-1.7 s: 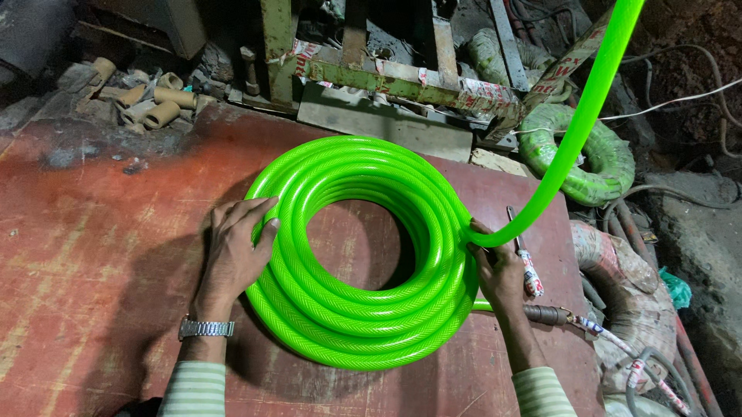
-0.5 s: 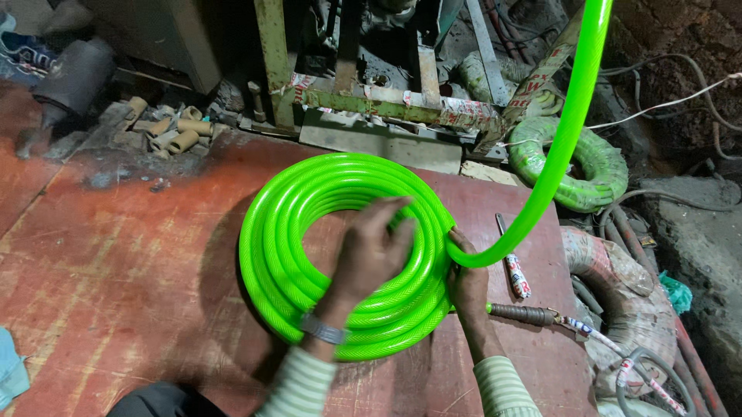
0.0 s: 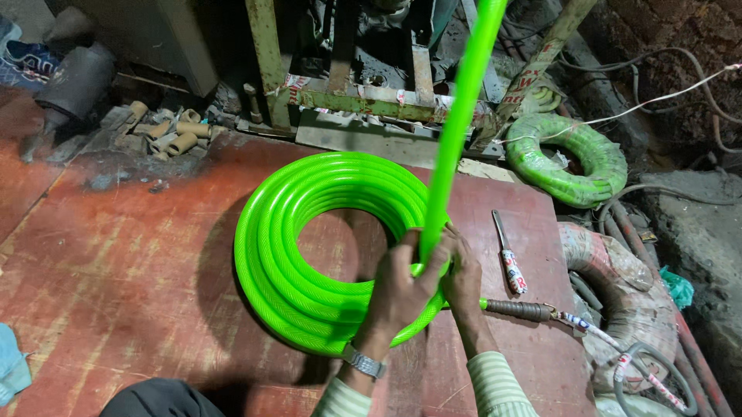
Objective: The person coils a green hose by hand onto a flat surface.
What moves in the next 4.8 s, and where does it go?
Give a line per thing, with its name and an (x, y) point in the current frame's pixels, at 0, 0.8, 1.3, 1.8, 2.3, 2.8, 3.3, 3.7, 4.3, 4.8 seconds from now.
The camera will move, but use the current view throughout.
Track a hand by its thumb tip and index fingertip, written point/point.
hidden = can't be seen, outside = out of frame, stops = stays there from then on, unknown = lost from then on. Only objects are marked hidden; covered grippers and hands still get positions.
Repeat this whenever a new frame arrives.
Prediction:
left hand: (451, 246)/(443, 246) (385, 257)/(379, 243) (388, 281)/(384, 265) (379, 301)/(379, 286) (363, 284)/(362, 269) (324, 283)/(328, 276) (308, 293)/(315, 283) (301, 296)/(305, 281) (267, 257)/(282, 250) (257, 252)/(271, 264)
right hand: (451, 253)/(445, 230) (438, 245)/(453, 232) (440, 252)/(450, 235) (441, 254)/(450, 238) (433, 274)/(452, 255) (434, 274)/(451, 254) (430, 282)/(450, 260) (430, 282)/(449, 261) (395, 310)/(403, 304) (368, 336)/(369, 323)

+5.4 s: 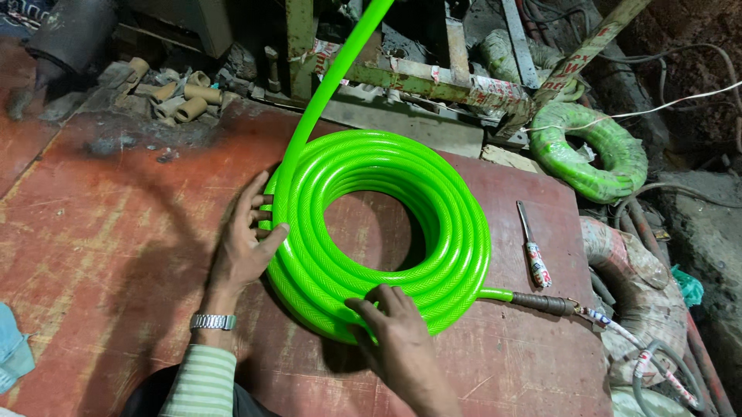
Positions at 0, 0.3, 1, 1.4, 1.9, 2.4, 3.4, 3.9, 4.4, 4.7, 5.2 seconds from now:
bright green hose: (376, 177) (376, 177) (376, 175) (376, 174) (378, 169) (373, 162) (379, 169) stops
left hand: (284, 228)/(265, 177) (279, 231)/(284, 191) (282, 216)/(285, 193) (286, 205)/(290, 190) (289, 201)/(292, 182) (291, 202)/(292, 180) (287, 200)/(289, 182) (289, 203)/(292, 182) (288, 202)/(290, 182) (271, 193)/(277, 176) (287, 201)/(292, 183)
right hand: (351, 327)/(350, 304) (345, 322)/(331, 301) (332, 315)/(318, 287) (328, 315)/(310, 282) (379, 151)/(369, 129) outside (515, 73)/(528, 62) (508, 102)/(522, 89) (501, 130)/(512, 117) (504, 151)/(518, 138) (495, 168)/(507, 159)

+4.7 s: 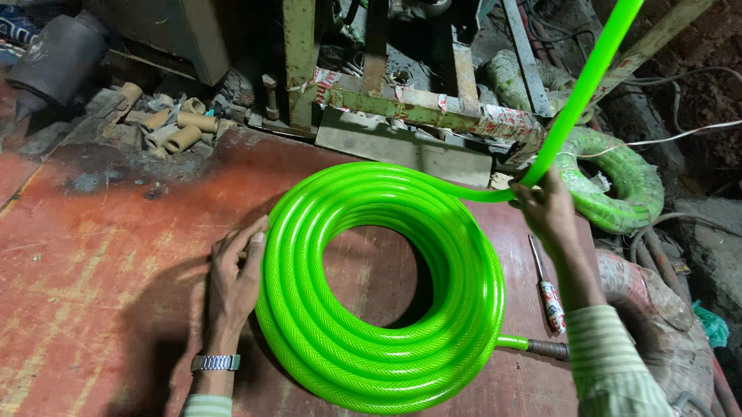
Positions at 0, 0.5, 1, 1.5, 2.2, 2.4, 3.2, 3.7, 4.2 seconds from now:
bright green hose: (380, 211) (383, 212) (379, 211) (379, 212) (384, 217) (385, 217) (396, 228) stops
left hand: (260, 237)/(267, 218) (278, 246)/(284, 225) (278, 247)/(284, 227) (274, 245)/(279, 226) (341, 297)/(319, 253) (347, 305)/(321, 256) (351, 295)/(317, 255) stops
right hand: (514, 186)/(528, 172) (503, 204)/(516, 194) (498, 227)/(508, 217) (489, 246)/(505, 230) (498, 257)/(502, 243) (498, 263)/(499, 247) (562, 274)/(575, 255) (517, 305)/(526, 290) (499, 319)/(504, 311)

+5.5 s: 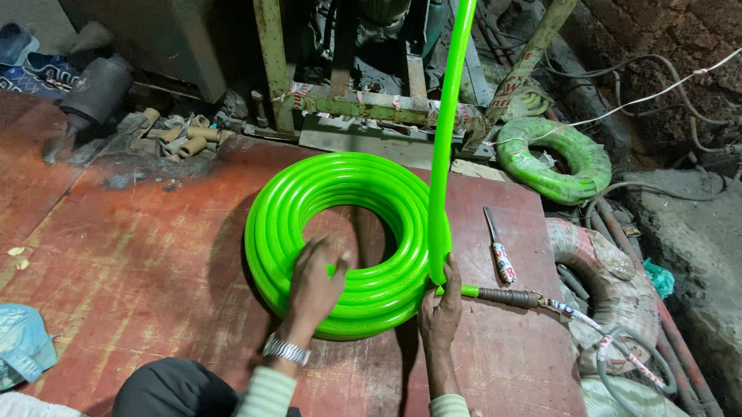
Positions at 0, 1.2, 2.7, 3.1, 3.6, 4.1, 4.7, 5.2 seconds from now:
left hand: (347, 254)/(334, 234) (367, 249)/(370, 243) (327, 291)/(339, 313) (313, 291)/(318, 292) (288, 264)/(296, 284) (269, 260)/(272, 245) (257, 263)/(259, 257) (257, 266)/(243, 257)
right hand: (434, 282)/(442, 262) (438, 274)/(452, 262) (414, 296)/(435, 266) (414, 298)/(445, 263) (388, 314)/(396, 301) (355, 327)/(339, 317) (347, 331)/(342, 318) (338, 329)/(332, 320)

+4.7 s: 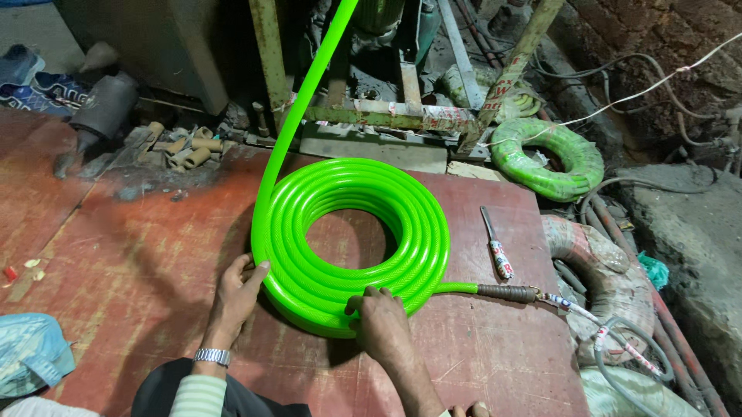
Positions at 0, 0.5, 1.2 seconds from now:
left hand: (266, 265)/(267, 259) (264, 268)/(251, 260) (258, 223)/(252, 194)
right hand: (353, 328)/(348, 315) (344, 326)/(338, 318) (300, 315)/(294, 298)

